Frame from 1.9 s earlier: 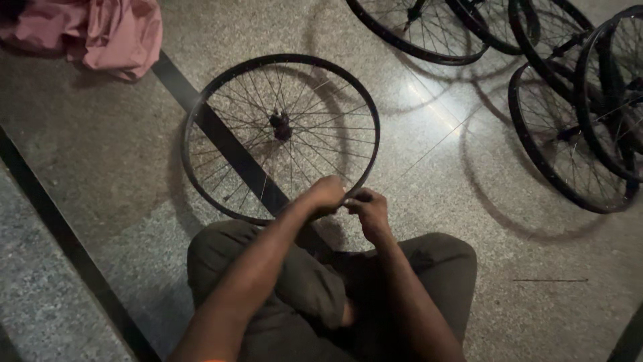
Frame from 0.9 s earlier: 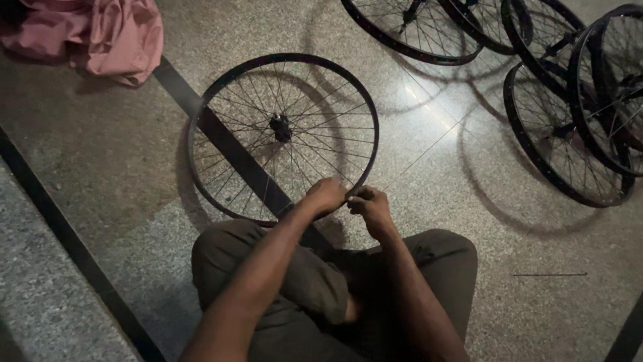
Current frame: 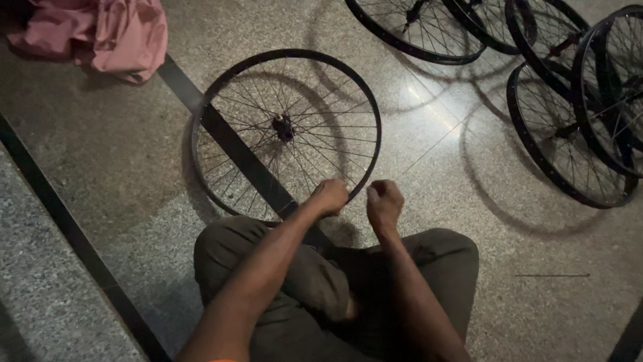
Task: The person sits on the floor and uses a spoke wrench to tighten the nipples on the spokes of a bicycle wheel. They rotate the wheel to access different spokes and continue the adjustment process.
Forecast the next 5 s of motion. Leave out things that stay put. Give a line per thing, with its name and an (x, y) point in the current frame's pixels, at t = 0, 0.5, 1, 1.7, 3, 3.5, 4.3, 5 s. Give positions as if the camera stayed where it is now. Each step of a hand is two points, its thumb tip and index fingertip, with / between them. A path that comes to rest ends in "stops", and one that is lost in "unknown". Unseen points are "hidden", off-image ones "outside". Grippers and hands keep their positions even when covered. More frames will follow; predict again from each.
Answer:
black spoked bicycle wheel: (285, 131) (290, 133) (356, 160) (399, 156) (405, 148) stops
small metal spoke wrench: (371, 190) (361, 196) (393, 196) hidden hidden hidden (332, 175) hidden
left hand: (345, 196)/(341, 200) (306, 139)/(303, 146) (268, 152)/(255, 149) (307, 160)/(311, 159) (314, 162)/(312, 168) (315, 159)/(312, 166) (315, 158)/(312, 157) (317, 160)/(317, 160)
right hand: (369, 187)/(373, 184) (358, 198)/(358, 187) (389, 194)/(394, 189) (328, 168)/(327, 167) (325, 182)/(326, 179) (333, 161)/(332, 157) (329, 174)/(325, 172) (323, 174)/(321, 170)

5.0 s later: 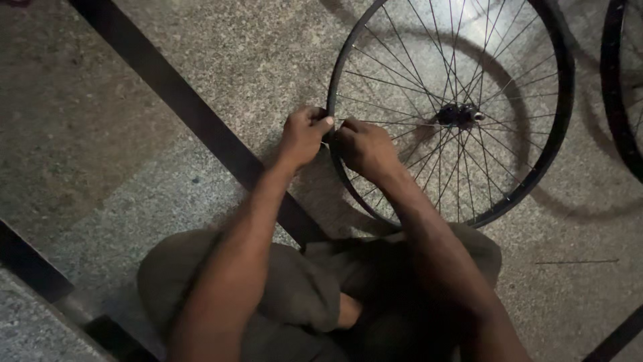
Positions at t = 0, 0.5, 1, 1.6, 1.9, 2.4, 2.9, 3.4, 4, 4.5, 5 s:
black spoked bicycle wheel: (454, 116) (447, 117) (447, 116) (448, 116) (447, 114) (446, 113) (449, 113) (447, 114) (448, 112) (447, 113) (441, 110)
small metal spoke wrench: hidden hidden (334, 155) (340, 159) (343, 160) (334, 143) (335, 146) (335, 144) (331, 141) hidden hidden
left hand: (330, 119)/(328, 118) (324, 112)/(322, 114) (327, 115)/(322, 118) (327, 115)/(322, 121) (326, 113)/(325, 118) (327, 113)/(326, 119) (322, 108)/(319, 118) (322, 109)/(317, 120) (323, 109)/(318, 118) (326, 108)/(319, 116) (322, 103)/(317, 111)
right hand: (338, 145)/(335, 139) (332, 159)/(332, 156) (338, 159)/(332, 151) (336, 161)/(337, 158) (340, 163)/(337, 156) (333, 151)/(332, 145) (334, 153)/(333, 147) (332, 151)/(331, 141) (334, 144)/(332, 140) (331, 148)/(335, 143) (332, 161)/(332, 160)

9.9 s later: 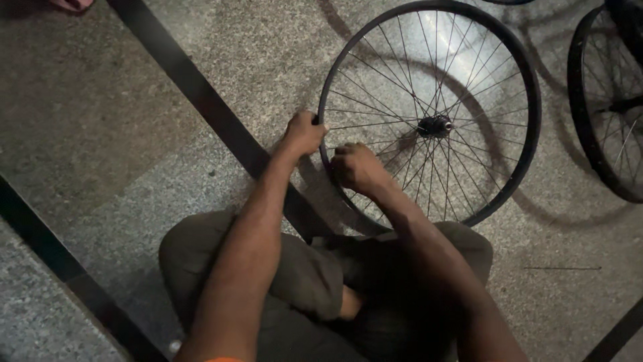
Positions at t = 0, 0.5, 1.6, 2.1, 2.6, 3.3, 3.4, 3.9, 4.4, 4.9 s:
small metal spoke wrench: hidden hidden hidden hidden hidden hidden hidden hidden (338, 154) (326, 145)
left hand: (326, 127)/(316, 127) (328, 129)/(316, 129) (328, 128)/(317, 133) (328, 129)/(317, 132) (324, 132)/(314, 131) (330, 122)/(320, 120) (331, 119)/(324, 117) (340, 115)/(333, 112) (331, 111)/(325, 120) (325, 104)/(318, 120)
right hand: (333, 170)/(336, 169) (333, 175)/(336, 172) (333, 168)/(336, 166) (332, 168)/(333, 167) (339, 157)/(335, 151) (333, 159)/(332, 156) (337, 157)/(337, 158) (341, 159)/(339, 151) (333, 153)/(338, 151) (330, 153)/(324, 141)

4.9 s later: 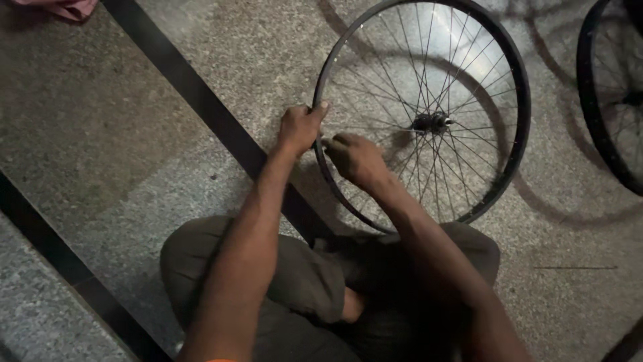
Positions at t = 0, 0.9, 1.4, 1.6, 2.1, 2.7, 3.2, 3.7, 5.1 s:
black spoked bicycle wheel: (427, 122) (424, 122) (423, 120) (427, 117) (423, 121) (423, 120) (425, 119) (427, 135) (427, 123)
small metal spoke wrench: (327, 147) (330, 156) (332, 161) (332, 162) (330, 166) (324, 165) hidden hidden hidden
left hand: (325, 105)/(318, 121) (318, 104)/(317, 116) (318, 104)/(318, 117) (318, 107)/(317, 118) (315, 111)/(311, 121) (313, 101)/(315, 116) (315, 109)/(315, 117) (318, 124)/(315, 132) (316, 108)/(315, 125)
right hand: (330, 155)/(324, 143) (327, 162)/(326, 159) (324, 159)/(326, 156) (328, 160)/(325, 156) (323, 166)/(328, 162) (325, 169)/(323, 164) (342, 149)/(341, 141) (328, 172)/(327, 168) (329, 164)/(329, 160)

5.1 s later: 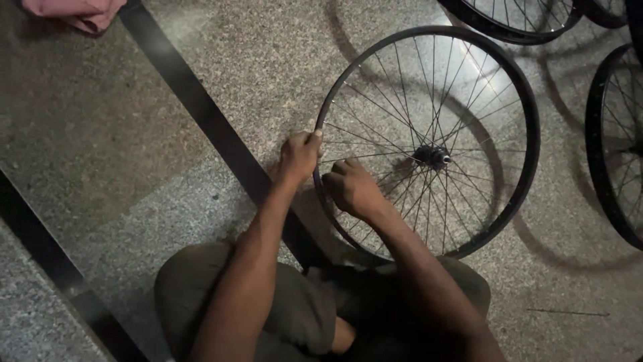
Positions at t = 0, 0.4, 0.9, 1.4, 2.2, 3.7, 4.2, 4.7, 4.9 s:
left hand: (320, 131)/(317, 147) (320, 129)/(320, 145) (322, 129)/(321, 144) (319, 128)/(321, 146) (321, 127)/(321, 146) (325, 131)/(322, 145) (324, 126)/(320, 142) (323, 136)/(317, 138) (334, 142)/(324, 145)
right hand: (329, 189)/(328, 185) (327, 187)/(330, 185) (328, 189)/(330, 182) (326, 186)/(330, 181) (360, 180)/(361, 169) (333, 191)/(333, 187) (332, 192)/(329, 190) (341, 188)/(339, 181) (340, 188)/(335, 184)

